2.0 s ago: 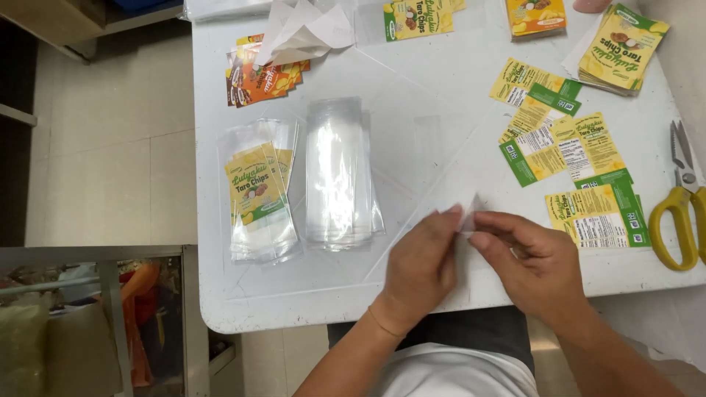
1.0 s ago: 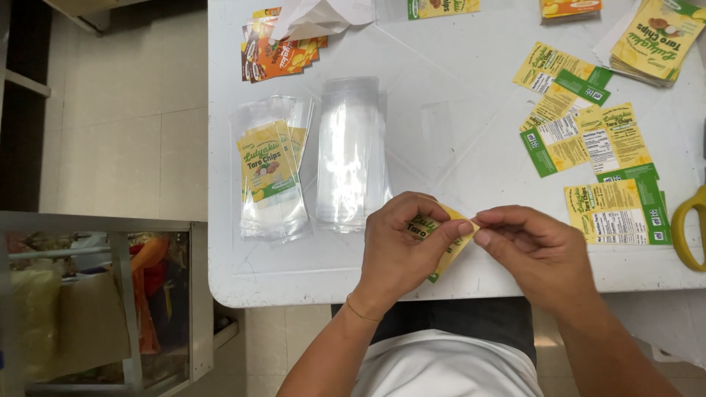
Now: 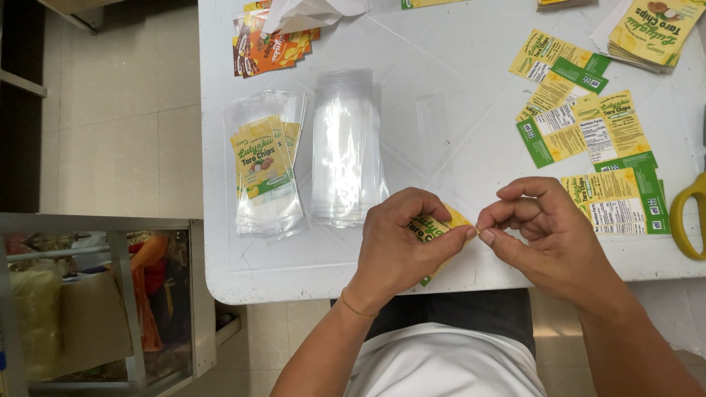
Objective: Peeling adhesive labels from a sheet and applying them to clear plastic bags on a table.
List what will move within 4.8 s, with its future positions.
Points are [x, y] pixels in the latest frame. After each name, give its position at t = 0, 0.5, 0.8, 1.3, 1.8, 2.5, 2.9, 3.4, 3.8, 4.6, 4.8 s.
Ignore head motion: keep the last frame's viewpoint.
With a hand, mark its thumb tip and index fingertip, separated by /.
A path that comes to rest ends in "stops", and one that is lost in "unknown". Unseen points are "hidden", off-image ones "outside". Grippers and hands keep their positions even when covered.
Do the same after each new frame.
yellow taro chips label: [441, 235] [443, 235] [443, 235] [445, 229] [447, 226] [451, 223] [462, 192] [481, 192] [486, 197] [480, 236] [469, 186]
left hand: [471, 230]/[442, 228] [472, 231]/[443, 227] [474, 231]/[446, 227] [473, 229]/[448, 227] [469, 225]/[446, 225] [477, 220]/[449, 222] [473, 220]/[469, 216] [480, 226]/[483, 225] [478, 230]/[478, 234] [466, 219]/[452, 199] [450, 177]/[447, 154]
right hand: [486, 237]/[502, 199] [489, 237]/[503, 203] [491, 237]/[507, 203] [490, 238]/[508, 204] [488, 238]/[505, 203] [490, 234]/[513, 210] [510, 223]/[543, 196] [499, 228]/[495, 225] [501, 233]/[526, 212] [467, 236]/[461, 249] [478, 193]/[475, 197]

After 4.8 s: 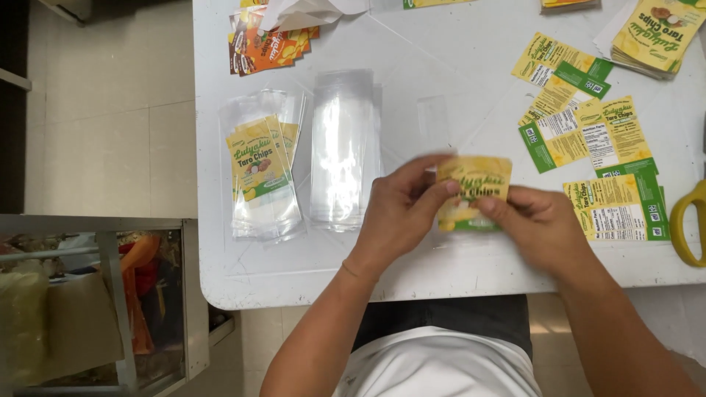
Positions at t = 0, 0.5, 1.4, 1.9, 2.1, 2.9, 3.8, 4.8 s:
yellow taro chips label: [473, 193] [451, 168] [452, 161] [451, 161] [451, 162] [451, 161] [452, 160] [454, 147]
left hand: [456, 185]/[452, 160] [439, 173]/[421, 144] [446, 181]/[440, 163] [445, 177]/[434, 175] [445, 179]/[442, 156] [444, 179]/[442, 156] [443, 178]/[441, 163] [450, 152]/[412, 113]
right hand: [482, 199]/[477, 203] [465, 182]/[481, 179] [477, 171]/[487, 170] [474, 174]/[484, 177] [472, 174]/[484, 178] [472, 175]/[484, 177] [469, 155]/[488, 147] [468, 142]/[463, 134]

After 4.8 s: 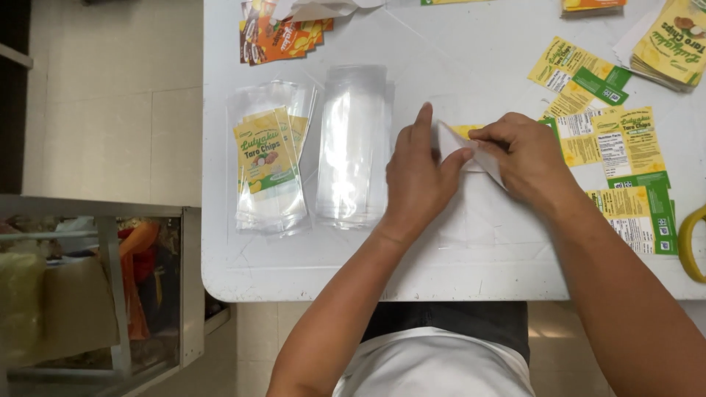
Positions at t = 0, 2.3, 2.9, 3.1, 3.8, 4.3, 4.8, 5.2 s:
yellow taro chips label: [463, 149] [431, 201] [254, 156] stops
clear plastic bag: [466, 187] [439, 216] [256, 166] stops
yellow taro chips label: [675, 41] [675, 41] [675, 41] [675, 41] [675, 41] [672, 42] [534, 196] [466, 217]
clear plastic bag: [353, 149] [353, 149] [353, 149] [352, 151] [455, 158] stops
left hand: [462, 154]/[425, 112] outside [316, 314]/[334, 301] [360, 249]/[356, 205] [432, 228]/[458, 207] [490, 231]/[470, 210] [482, 232]/[461, 187] [455, 217]/[421, 219]
right hand: [479, 145]/[474, 136] [488, 265]/[482, 264] [280, 240]/[284, 195] [396, 207]/[399, 188] [682, 94]/outside [659, 99]/[656, 78] [589, 203]/[560, 201] [524, 224]/[518, 193]

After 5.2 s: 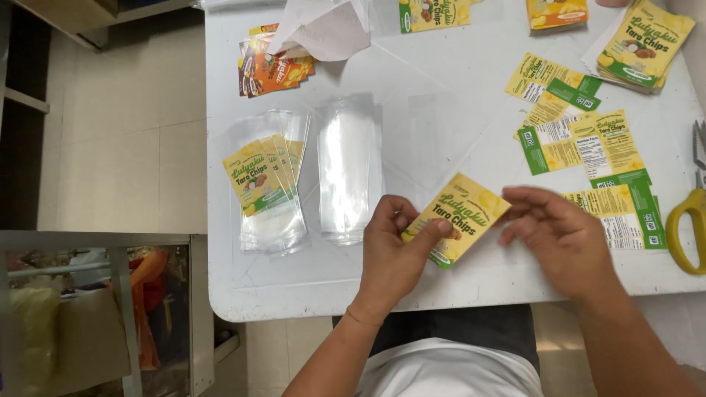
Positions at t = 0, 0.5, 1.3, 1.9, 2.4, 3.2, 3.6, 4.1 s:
yellow taro chips label: [456, 221] [443, 252] [446, 255] [448, 244] [450, 237] [475, 197] [484, 199] [485, 206]
left hand: [445, 221]/[413, 226] [465, 243]/[450, 249] [474, 245]/[442, 255] [473, 241]/[442, 256] [475, 235]/[440, 252] [484, 233]/[482, 224] [481, 232]/[484, 234] [477, 236]/[478, 238]
right hand: [513, 224]/[506, 196] [483, 247]/[485, 228] [488, 252]/[501, 231] [488, 251]/[501, 230] [486, 244]/[500, 227] [507, 229]/[546, 206] [498, 234]/[496, 232] [497, 240]/[500, 228]

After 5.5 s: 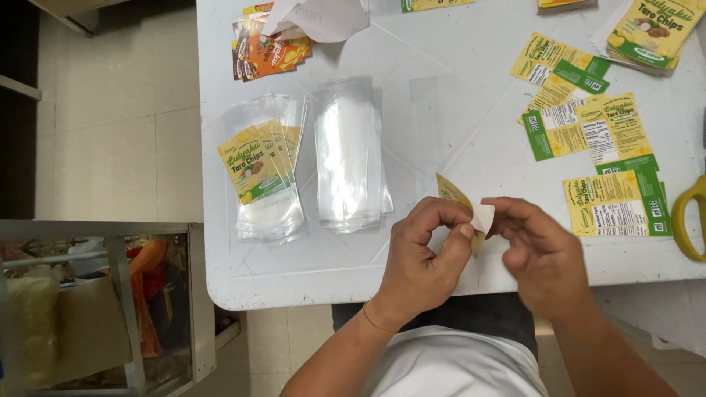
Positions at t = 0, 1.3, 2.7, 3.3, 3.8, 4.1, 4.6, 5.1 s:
yellow taro chips label: [459, 207] [446, 163] [441, 143] stops
left hand: [461, 228]/[466, 236] [442, 167]/[413, 123] [436, 166]/[426, 147] [429, 165]/[427, 143] stops
right hand: [509, 255]/[488, 204] [461, 166]/[466, 169] [465, 163]/[475, 154] stops

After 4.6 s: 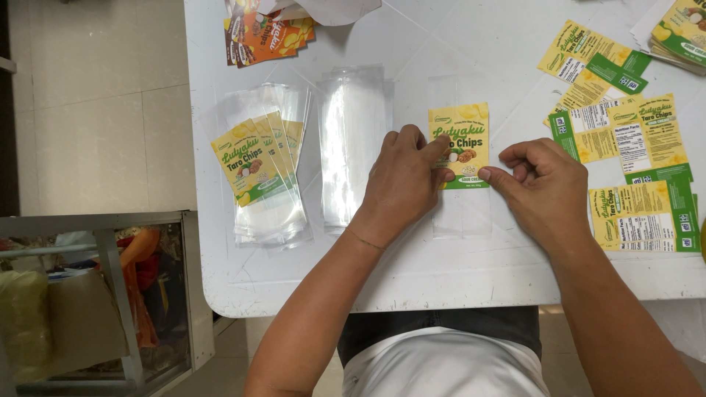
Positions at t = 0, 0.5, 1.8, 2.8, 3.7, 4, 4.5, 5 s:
yellow taro chips label: [459, 146] [459, 146] [461, 148] [461, 151] [459, 150] [460, 152] [444, 168] [442, 175]
clear plastic bag: [460, 156] [460, 156] [460, 156] [460, 156] [458, 156] [459, 159] [444, 175] [442, 182]
white backing paper: hidden hidden hidden hidden [419, 277] [376, 294] [344, 73] outside
left hand: [446, 171]/[446, 142] [446, 171]/[446, 146] [447, 172]/[448, 144] [450, 174]/[446, 146] [382, 283]/[380, 229] [357, 293]/[360, 285] [331, 119]/[318, 84] [461, 257]/[449, 215]
right hand: [483, 171]/[499, 161] [484, 171]/[500, 161] [483, 173]/[501, 159] [472, 120]/[471, 120] [438, 183]/[473, 121] [442, 181]/[432, 167] [420, 258]/[435, 219] [456, 250]/[452, 219]

